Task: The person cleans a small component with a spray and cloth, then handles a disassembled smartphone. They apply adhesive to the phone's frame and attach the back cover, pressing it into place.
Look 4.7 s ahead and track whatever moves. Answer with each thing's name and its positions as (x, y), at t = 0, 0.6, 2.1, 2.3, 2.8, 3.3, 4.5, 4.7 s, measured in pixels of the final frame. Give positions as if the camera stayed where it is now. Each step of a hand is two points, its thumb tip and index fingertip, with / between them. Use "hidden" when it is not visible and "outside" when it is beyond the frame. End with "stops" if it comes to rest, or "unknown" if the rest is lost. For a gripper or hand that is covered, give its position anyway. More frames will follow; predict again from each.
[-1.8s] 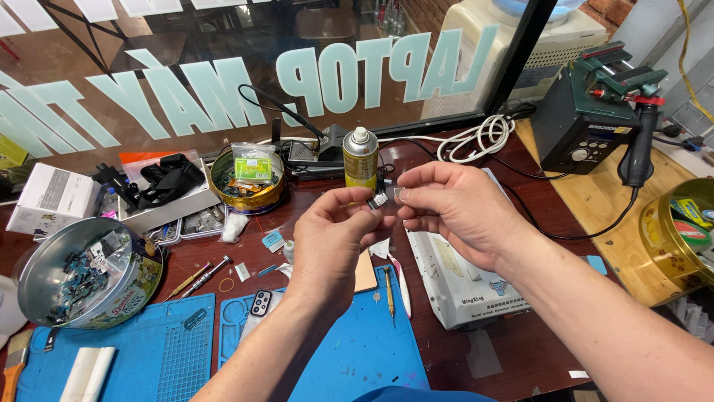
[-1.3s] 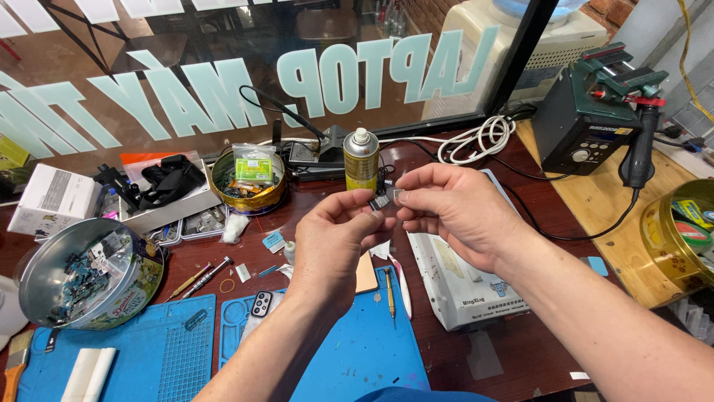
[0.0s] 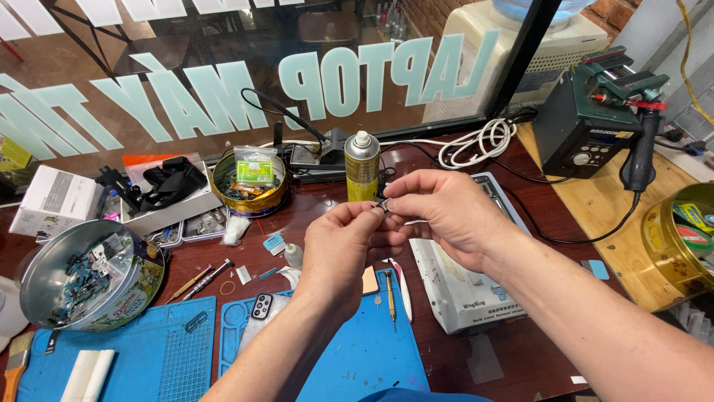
black smartphone with exposed internals: (491, 194) (491, 194) (491, 194) (491, 194) (491, 194) (570, 215) (566, 209) (573, 207)
small SIM tray: (382, 207) (385, 205) (398, 224) (406, 232) (503, 206) (522, 210) stops
left hand: (377, 209)/(383, 210) (377, 206)/(385, 213) (395, 228)/(396, 225) (396, 236)/(391, 207) (462, 228)/(455, 204) (490, 226)/(464, 223) (491, 220)/(478, 226) (489, 217)/(484, 220)
right hand: (394, 202)/(389, 195) (405, 194)/(391, 190) (409, 231)/(400, 219) (415, 236)/(400, 224) (502, 216)/(499, 204) (523, 215)/(521, 205) stops

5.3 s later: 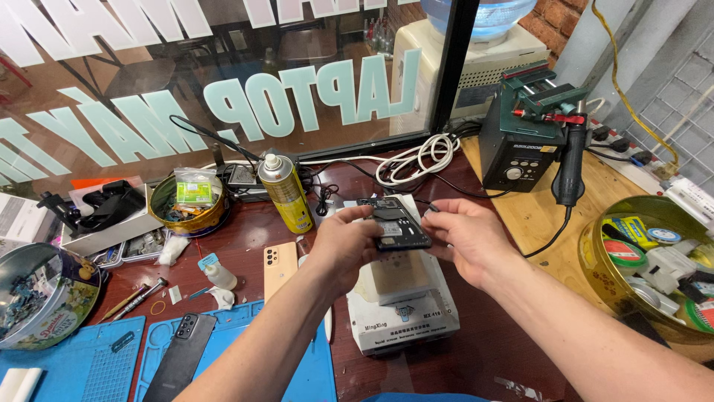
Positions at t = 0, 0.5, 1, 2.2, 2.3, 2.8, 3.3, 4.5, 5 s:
black smartphone with exposed internals: (393, 223) (393, 206) (390, 203) (355, 140) (352, 135) (390, 197) (389, 203) stops
small SIM tray: (432, 208) (423, 173) (421, 174) (433, 225) (432, 223) (420, 150) (406, 161) hidden hidden
left hand: (383, 227)/(378, 207) (363, 186)/(376, 203) (368, 163)/(381, 198) (320, 106)/(344, 138) (313, 104)/(341, 131) (371, 160)/(383, 187) stops
right hand: (429, 212)/(430, 202) (427, 176)/(426, 167) (421, 181)/(422, 171) (433, 232)/(433, 222) (433, 228)/(433, 219) (426, 159)/(425, 145) (409, 165)/(404, 154) (407, 179)/(401, 163) (408, 178)/(405, 164)

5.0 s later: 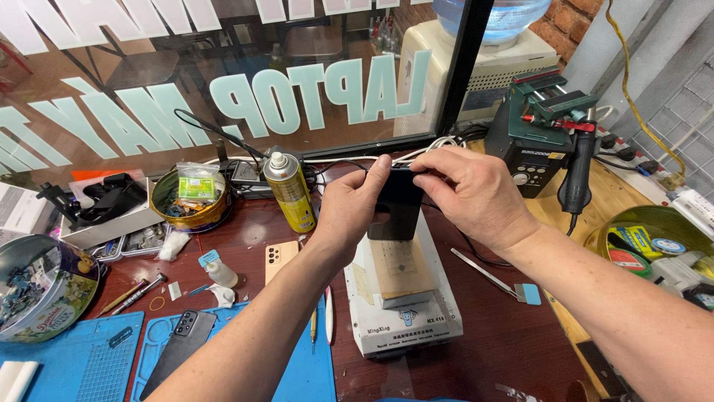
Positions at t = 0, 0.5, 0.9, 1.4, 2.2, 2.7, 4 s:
black smartphone with exposed internals: (397, 204) (398, 205) (434, 203) (394, 183) (409, 180) (434, 204) (436, 204)
left hand: (386, 159)/(393, 192) (386, 162)/(392, 196) (432, 211)/(411, 179) (387, 217)/(394, 201) (419, 213)/(406, 211) (447, 193)/(405, 168) (398, 198)/(399, 184)
right hand: (419, 179)/(417, 165) (419, 185)/(419, 165) (443, 177)/(424, 188) (422, 190)/(399, 195) (419, 188)/(399, 184) (440, 198)/(423, 212) (471, 168)/(402, 198)

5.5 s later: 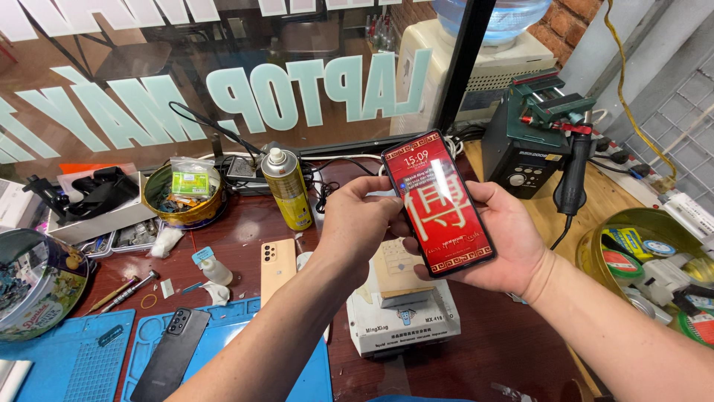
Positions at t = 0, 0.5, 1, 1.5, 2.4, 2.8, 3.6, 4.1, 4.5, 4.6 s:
black smartphone with exposed internals: (437, 203) (436, 205) (429, 197) (433, 196) (434, 195) (435, 197) (420, 177) (398, 231) (400, 242) (401, 242)
left hand: (398, 199)/(398, 186) (393, 192)/(398, 191) (385, 181)/(405, 202) (388, 177)/(406, 202) (390, 177)/(409, 200) (390, 178)/(406, 203) (391, 173)/(400, 177) (379, 219)/(390, 223) (385, 240)/(369, 236) (385, 242)/(366, 234)
right hand: (467, 182)/(408, 200) (463, 183)/(404, 200) (457, 177)/(396, 193) (460, 177)/(399, 193) (461, 177)/(403, 192) (461, 178)/(403, 193) (427, 174)/(395, 171) (420, 222)/(411, 213) (418, 239)/(418, 226) (419, 239)/(419, 227)

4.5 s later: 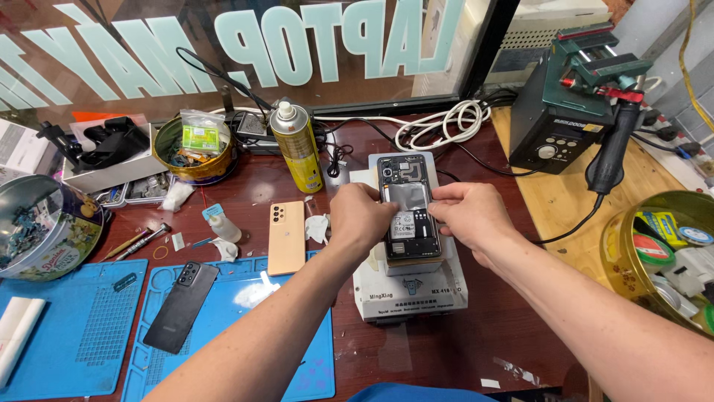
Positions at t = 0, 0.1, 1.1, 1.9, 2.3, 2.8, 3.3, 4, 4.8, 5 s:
black phone back cover: (181, 306) (181, 306) (181, 306) (200, 272) (189, 302) (190, 307) (333, 194) (374, 182) stops
left hand: (394, 205)/(378, 201) (394, 207)/(375, 198) (410, 245)/(405, 227) (223, 274)/(196, 264) (213, 302)/(169, 293) (213, 282)/(199, 291) (322, 140)/(385, 153) (337, 139)/(393, 150) (335, 131)/(409, 139) (337, 136)/(408, 148)
right hand: (430, 206)/(431, 193) (430, 207)/(431, 194) (421, 226)/(414, 204) (380, 202)/(377, 187) (361, 206)/(359, 199) (361, 191)/(355, 177) (395, 139)/(379, 133) (451, 112)/(427, 122) (440, 112)/(428, 123) (433, 118)/(427, 126)

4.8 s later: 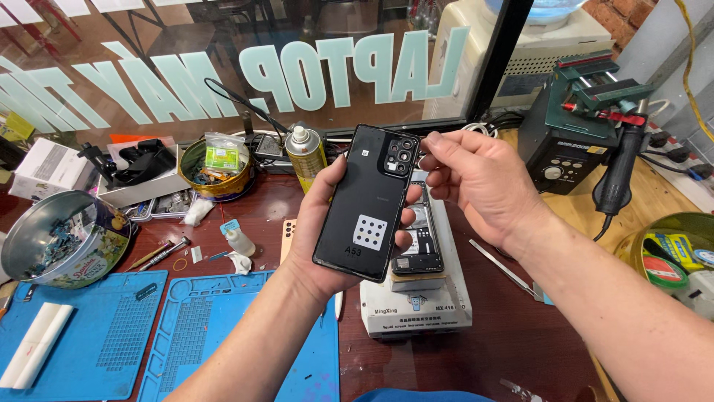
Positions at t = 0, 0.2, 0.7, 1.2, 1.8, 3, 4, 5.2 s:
black phone back cover: (367, 203) (365, 206) (361, 202) (344, 240) (332, 264) (132, 285) (186, 293) (234, 318)
left hand: (339, 155)/(406, 163) (341, 161)/(407, 172) (338, 162)/(395, 171) (369, 198)/(368, 214) (344, 241)/(317, 233) (218, 256)/(228, 255) (254, 265)/(260, 265) (263, 341)/(255, 301)
right hand: (437, 139)/(427, 148) (431, 145)/(425, 151) (445, 143)/(430, 158) (414, 221)/(423, 205) (379, 226)/(376, 209) (281, 204)/(295, 178) (402, 231)/(443, 199) (396, 232)/(432, 205)

